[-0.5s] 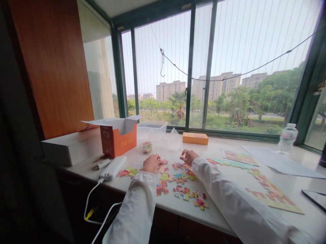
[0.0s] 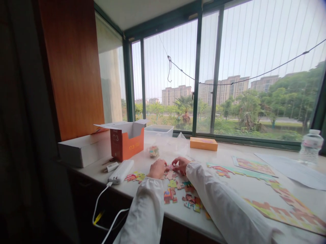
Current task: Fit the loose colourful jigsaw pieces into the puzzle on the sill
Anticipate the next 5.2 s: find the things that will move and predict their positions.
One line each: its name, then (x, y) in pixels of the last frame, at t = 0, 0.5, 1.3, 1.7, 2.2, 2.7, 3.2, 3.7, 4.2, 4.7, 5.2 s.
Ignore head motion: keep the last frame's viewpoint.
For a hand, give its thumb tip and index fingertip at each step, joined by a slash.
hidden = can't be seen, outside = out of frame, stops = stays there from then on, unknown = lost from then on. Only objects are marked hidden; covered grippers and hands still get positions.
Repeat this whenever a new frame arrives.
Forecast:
yellow-green jigsaw piece: hidden hidden (195, 161) (195, 161) (195, 161) (195, 161) (195, 161) (195, 161) (197, 160) (220, 184) (218, 185)
pink and brown jigsaw piece: (170, 167) (173, 165) (229, 195) (227, 196) (225, 197) (226, 196) (219, 195) stops
right hand: (172, 171)/(172, 166) (176, 167)/(177, 164) (230, 197)/(226, 187) (229, 194)/(226, 189) (228, 194)/(228, 191) (228, 177)/(228, 177) (227, 176)/(229, 177) (204, 169)/(205, 166) (201, 167)/(202, 162) (224, 192)/(223, 182) (221, 188)/(221, 181)

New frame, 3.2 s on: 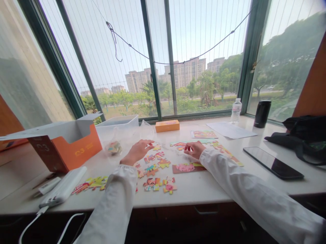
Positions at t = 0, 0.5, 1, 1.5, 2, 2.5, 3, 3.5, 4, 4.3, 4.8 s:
yellow-green jigsaw piece: (157, 147) (157, 147) (159, 146) (178, 161) stops
left hand: (154, 147)/(155, 143) (153, 152)/(156, 145) (157, 149)/(159, 141) (175, 164)/(178, 159) (175, 163)/(176, 163) (167, 153)/(168, 152) (150, 153)/(150, 151) (166, 168)/(169, 154) (163, 168)/(167, 151) (162, 165)/(165, 149) (140, 161)/(140, 157)
right hand: (184, 152)/(186, 152) (167, 152)/(167, 149) (163, 151)/(165, 146) (182, 166)/(181, 158) (179, 164)/(180, 158) (179, 150)/(180, 149) (179, 152)/(180, 151) (179, 154)/(180, 153) (179, 153)/(180, 153) (180, 153)/(180, 152) (182, 150)/(182, 150)

